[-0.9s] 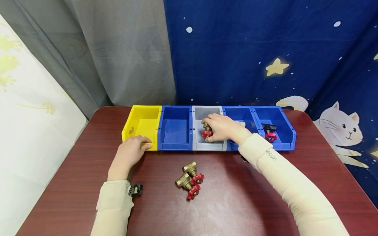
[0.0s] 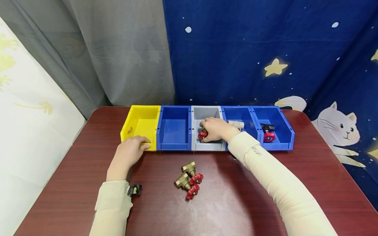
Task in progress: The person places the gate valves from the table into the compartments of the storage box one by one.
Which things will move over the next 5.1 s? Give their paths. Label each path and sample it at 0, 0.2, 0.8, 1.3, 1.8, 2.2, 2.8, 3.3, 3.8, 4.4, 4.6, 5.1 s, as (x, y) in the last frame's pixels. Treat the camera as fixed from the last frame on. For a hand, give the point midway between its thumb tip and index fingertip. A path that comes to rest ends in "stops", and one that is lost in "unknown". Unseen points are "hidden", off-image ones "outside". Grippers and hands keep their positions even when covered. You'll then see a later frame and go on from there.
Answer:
right hand: (199, 134) (199, 134) (199, 134) (199, 134) (196, 129) (201, 128) (211, 132) (219, 133) (228, 135) (241, 136) (245, 136) (260, 134)

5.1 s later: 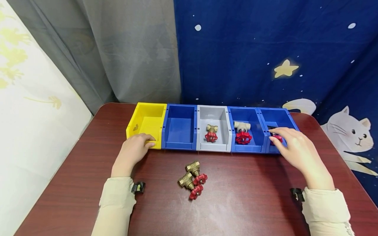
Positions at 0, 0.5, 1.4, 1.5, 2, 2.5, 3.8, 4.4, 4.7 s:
left hand: (150, 143) (150, 143) (151, 143) (151, 142) (151, 140) (167, 148) (189, 172) (190, 184) (191, 186)
right hand: (268, 136) (275, 138) (271, 146) stops

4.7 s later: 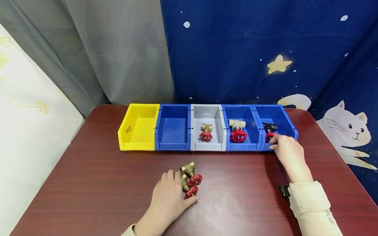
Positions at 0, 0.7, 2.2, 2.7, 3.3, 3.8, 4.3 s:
brass gate valve with red handwheel: (186, 186) (187, 186) (174, 181) (175, 175) (174, 158) (177, 145) (178, 137)
left hand: (185, 187) (185, 189) (173, 180) (174, 173) (174, 156) (176, 144) (177, 137)

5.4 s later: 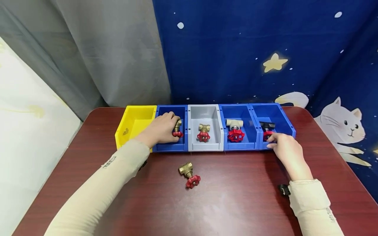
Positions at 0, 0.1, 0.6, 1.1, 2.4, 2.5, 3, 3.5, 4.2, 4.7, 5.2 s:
left hand: (175, 129) (175, 128) (175, 130) (175, 131) (175, 129) (175, 129) (174, 129) (181, 137) (190, 151) (193, 164) (195, 171)

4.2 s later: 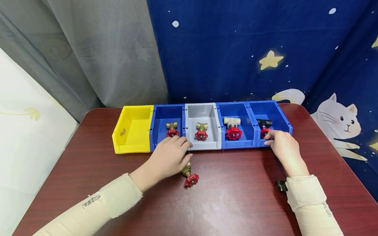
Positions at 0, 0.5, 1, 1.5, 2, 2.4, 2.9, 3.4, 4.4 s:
left hand: (187, 150) (191, 163) (193, 170) (190, 175) (190, 175) (190, 175) (190, 176) (190, 175) (185, 169)

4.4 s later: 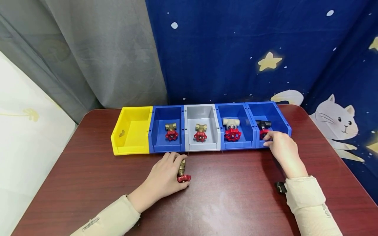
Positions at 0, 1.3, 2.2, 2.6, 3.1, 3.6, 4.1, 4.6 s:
brass gate valve with red handwheel: (182, 172) (161, 173) (144, 166) (139, 158) (136, 152) (135, 144) (134, 137) (135, 132)
left hand: (184, 170) (164, 170) (146, 163) (140, 156) (138, 151) (136, 142) (135, 136) (136, 132)

